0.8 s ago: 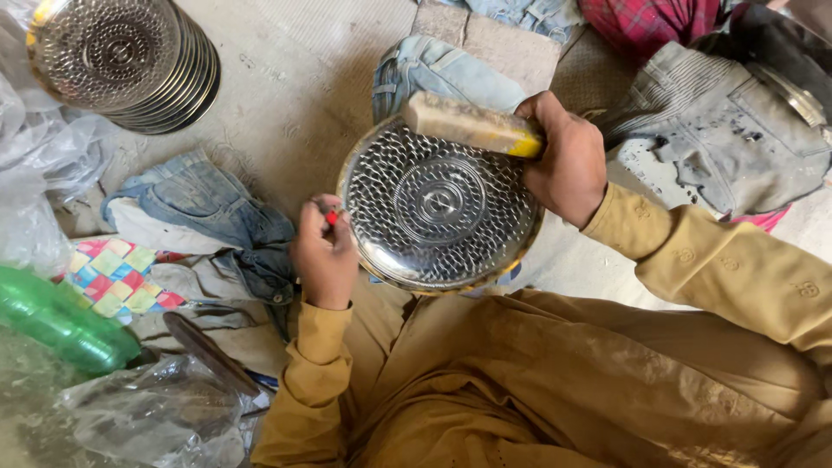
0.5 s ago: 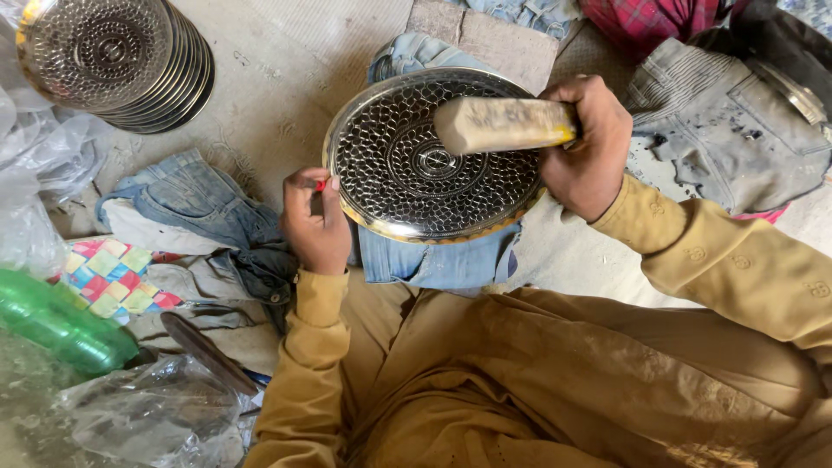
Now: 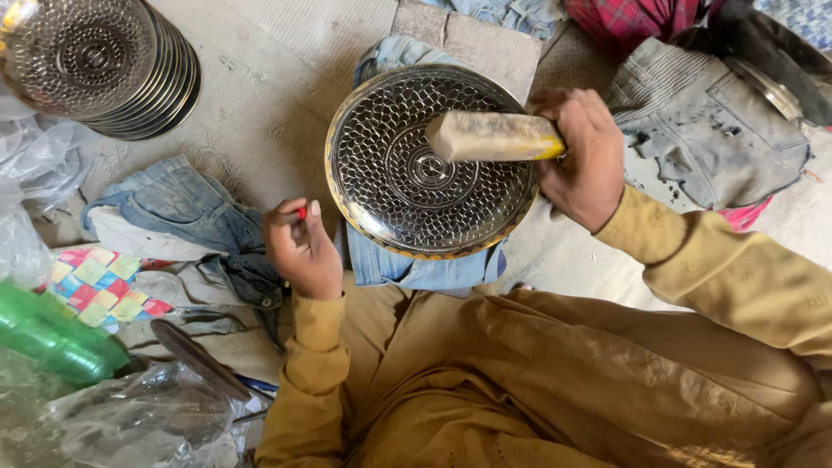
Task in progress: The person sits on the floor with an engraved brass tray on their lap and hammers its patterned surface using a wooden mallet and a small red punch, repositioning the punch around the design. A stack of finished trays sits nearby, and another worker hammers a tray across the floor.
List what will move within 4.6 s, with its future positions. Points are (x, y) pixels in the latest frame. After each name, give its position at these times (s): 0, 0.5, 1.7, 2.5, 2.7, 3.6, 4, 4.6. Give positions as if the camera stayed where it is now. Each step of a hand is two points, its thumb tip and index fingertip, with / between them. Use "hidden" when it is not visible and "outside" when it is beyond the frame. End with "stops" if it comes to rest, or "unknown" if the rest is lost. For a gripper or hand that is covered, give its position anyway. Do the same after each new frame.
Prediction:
wooden mallet with yellow handle: (517, 137) (435, 181) (396, 183) (419, 164) (419, 162) (432, 154) (434, 154) (440, 158)
small red metal punch: (299, 213) (338, 218) (339, 218) (344, 209) (345, 206) (364, 193) (370, 194) (372, 195)
left hand: (311, 200)/(301, 197) (355, 216)/(335, 210) (353, 213)/(340, 224) (358, 213)/(345, 206) (359, 212)/(347, 205) (373, 208)/(364, 194) (380, 208)/(369, 196) (381, 208)/(376, 194)
right hand: (541, 141)/(543, 120) (484, 203)/(443, 148) (439, 188)/(381, 150) (442, 173)/(394, 135) (452, 169)/(399, 130) (472, 172)/(423, 130) (481, 163)/(432, 121) (486, 171)/(437, 132)

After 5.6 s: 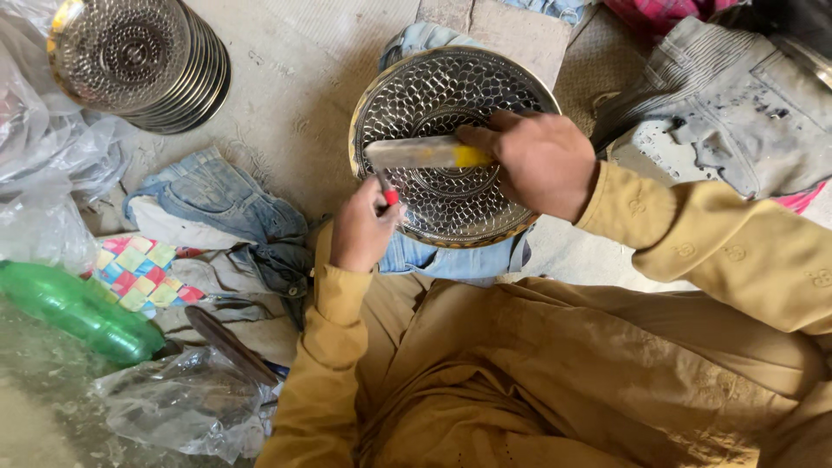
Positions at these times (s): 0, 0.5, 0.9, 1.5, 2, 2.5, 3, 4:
wooden mallet with yellow handle: (464, 152) (433, 191) (439, 188) (434, 195) (428, 184) (430, 164) (456, 148) (458, 142)
small red metal punch: (389, 192) (381, 229) (379, 229) (383, 233) (381, 221) (383, 209) (392, 201) (401, 194)
left hand: (402, 207)/(390, 199) (395, 227)/(381, 220) (394, 226)/(382, 221) (395, 229)/(385, 223) (398, 220)/(389, 217) (403, 212)/(393, 208) (411, 205)/(402, 195) (415, 207)/(409, 193)
right hand: (505, 159)/(457, 124) (463, 196)/(411, 167) (457, 198)/(412, 170) (454, 202)/(406, 175) (452, 189)/(411, 162) (455, 167)/(410, 137) (478, 151)/(429, 126) (502, 154)/(454, 122)

